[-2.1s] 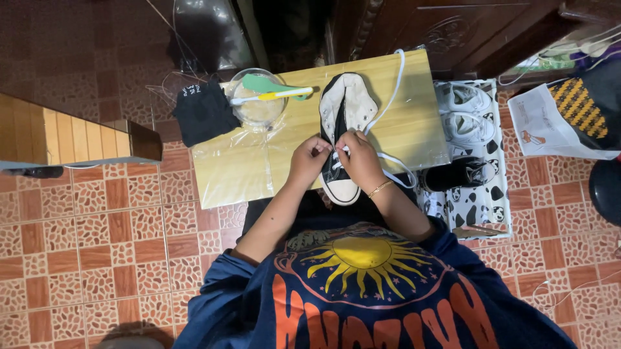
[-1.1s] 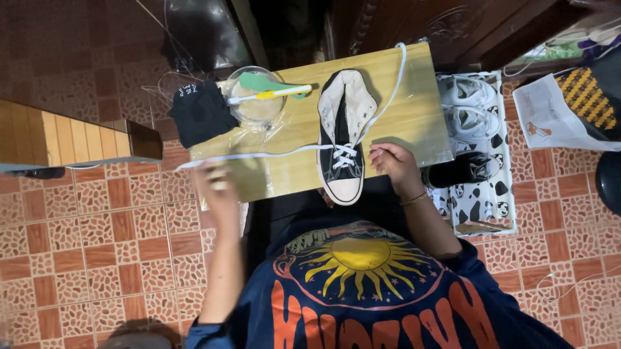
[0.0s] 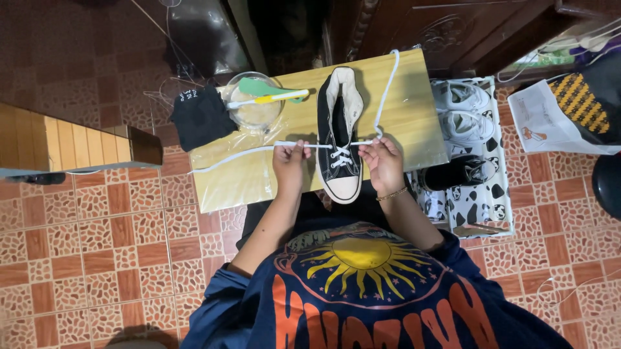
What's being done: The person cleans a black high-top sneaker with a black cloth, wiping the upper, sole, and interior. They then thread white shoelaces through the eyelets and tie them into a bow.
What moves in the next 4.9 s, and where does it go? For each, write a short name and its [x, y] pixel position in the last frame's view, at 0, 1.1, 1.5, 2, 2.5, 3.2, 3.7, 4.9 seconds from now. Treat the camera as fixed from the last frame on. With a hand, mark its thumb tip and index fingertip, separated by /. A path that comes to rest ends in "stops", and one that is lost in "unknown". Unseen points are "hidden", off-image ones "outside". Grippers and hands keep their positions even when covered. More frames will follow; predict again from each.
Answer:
left hand: [301, 141]/[297, 146] [78, 184]/[78, 187] [115, 176]/[129, 176] [346, 142]/[346, 137] [344, 137]/[343, 137] [346, 137]/[344, 136] [343, 141]/[341, 135] [341, 145]/[339, 137]
right hand: [377, 138]/[377, 139] [597, 135]/[600, 121] [542, 137]/[549, 125] [355, 135]/[358, 130] [352, 136]/[353, 133] [353, 136]/[351, 132] [392, 117]/[393, 113] [354, 143]/[355, 133]

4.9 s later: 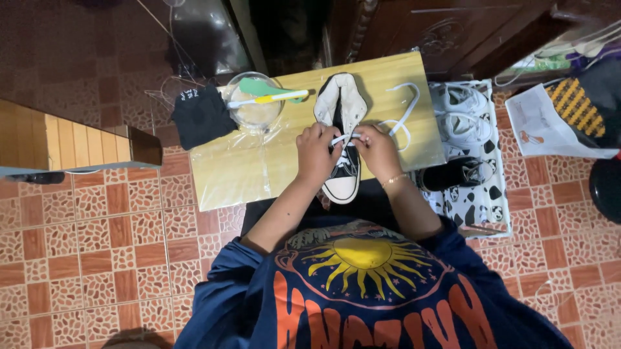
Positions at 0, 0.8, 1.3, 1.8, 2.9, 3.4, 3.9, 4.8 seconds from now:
white shoelace: [346, 146] [344, 147] [344, 148] [341, 153] [339, 159] [338, 161] stops
left hand: [341, 146]/[338, 137] [337, 148]/[333, 144] [339, 150]/[332, 137] [329, 145]/[323, 143] [332, 152]/[329, 149] [333, 148]/[327, 148] [328, 147]/[324, 148] [324, 150]/[324, 151]
right hand: [353, 144]/[355, 134] [375, 113]/[382, 116] [366, 136]/[368, 131] [546, 128]/[537, 135] [348, 147]/[334, 142] [341, 143]/[338, 145] [346, 147]/[342, 143] [338, 146]/[335, 142]

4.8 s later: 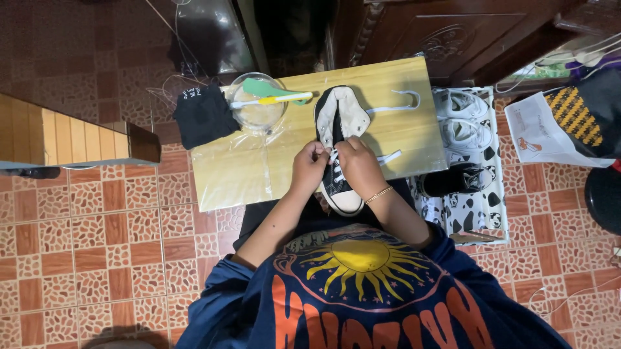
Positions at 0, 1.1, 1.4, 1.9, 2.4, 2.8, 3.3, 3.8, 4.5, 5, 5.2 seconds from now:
white shoelace: [336, 161] [341, 159] [342, 158] [340, 158] [338, 155] [341, 153] [341, 156] [343, 157] [346, 155] stops
left hand: [327, 152]/[326, 153] [280, 150]/[282, 151] [153, 161]/[154, 163] [249, 163]/[237, 157] [310, 140]/[314, 139] [298, 138]/[301, 144] [222, 135]/[231, 140] [107, 169]/[143, 156] [342, 139]/[340, 139] [345, 136]/[341, 137] [346, 135]/[343, 136]
right hand: [340, 148]/[338, 144] [370, 151]/[370, 145] [394, 161]/[394, 157] [368, 155]/[361, 149] [352, 137]/[352, 135] [378, 128]/[376, 128] [406, 125]/[410, 117] [396, 149]/[397, 137] [353, 139]/[354, 133] stops

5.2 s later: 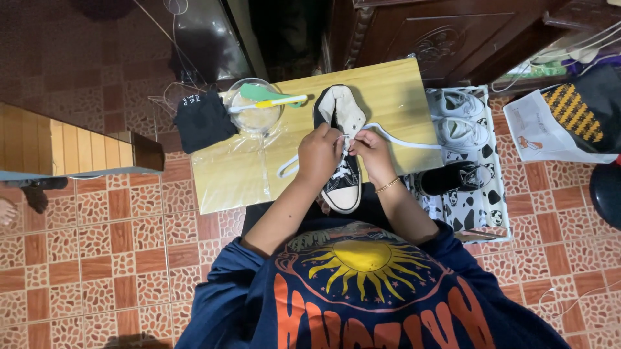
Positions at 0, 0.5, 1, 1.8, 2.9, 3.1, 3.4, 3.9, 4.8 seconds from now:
left hand: [341, 138]/[338, 138] [340, 137]/[338, 139] [343, 139]/[343, 137] [341, 151]/[334, 138] [339, 179]/[337, 155] [337, 178]/[334, 149] [334, 166]/[340, 140] [339, 160]/[340, 140] [342, 154]/[339, 137]
right hand: [351, 141]/[350, 137] [352, 141]/[350, 136] [354, 141]/[353, 138] [579, 131]/[576, 135] [400, 127]/[395, 137] [420, 133]/[418, 129] [343, 158]/[354, 151] [344, 153]/[352, 142] [361, 135]/[360, 129]

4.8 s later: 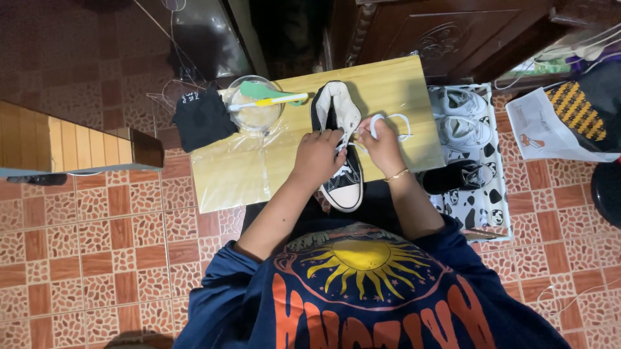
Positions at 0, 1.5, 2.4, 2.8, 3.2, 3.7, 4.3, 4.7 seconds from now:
white shoelace: [346, 146] [337, 155] [332, 156] [337, 152] stops
left hand: [343, 152]/[340, 135] [325, 142]/[320, 134] [322, 143]/[320, 138] [263, 154]/[256, 150] [180, 176]/[171, 176] [306, 133]/[312, 134] [255, 132]/[267, 135] [163, 145]/[175, 148]
right hand: [361, 132]/[361, 127] [335, 133]/[335, 135] [334, 144]/[328, 136] [383, 152]/[378, 145] [377, 152]/[367, 146] [386, 115]/[382, 119] [450, 114]/[440, 117] [546, 113]/[530, 107]

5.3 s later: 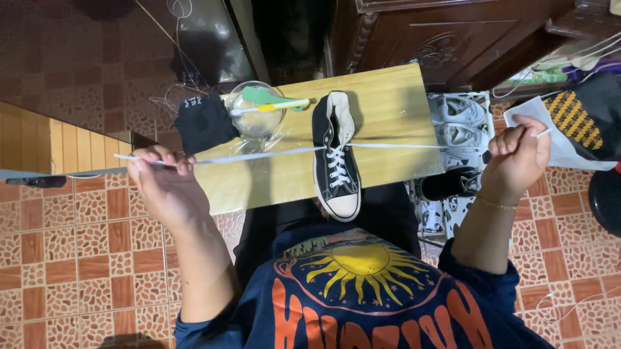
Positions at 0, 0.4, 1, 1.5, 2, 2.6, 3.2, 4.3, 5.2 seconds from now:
white shoelace: [336, 157] [343, 165] [343, 160] [344, 163] [342, 153] [357, 156] [342, 156] stops
left hand: [136, 162]/[152, 160] [331, 165]/[344, 157] [338, 143]/[340, 138] [347, 140]/[344, 137] [338, 143]/[326, 120] [361, 137]/[350, 129] [340, 137]/[336, 135] [324, 146]/[321, 144] [331, 143]/[328, 144]
right hand: [535, 128]/[522, 122] [372, 149]/[372, 153] [351, 141]/[354, 136] [354, 140]/[354, 135] [467, 116]/[468, 120] [433, 115]/[437, 117] [373, 165]/[381, 156] [448, 137]/[444, 119] [359, 142]/[346, 131]

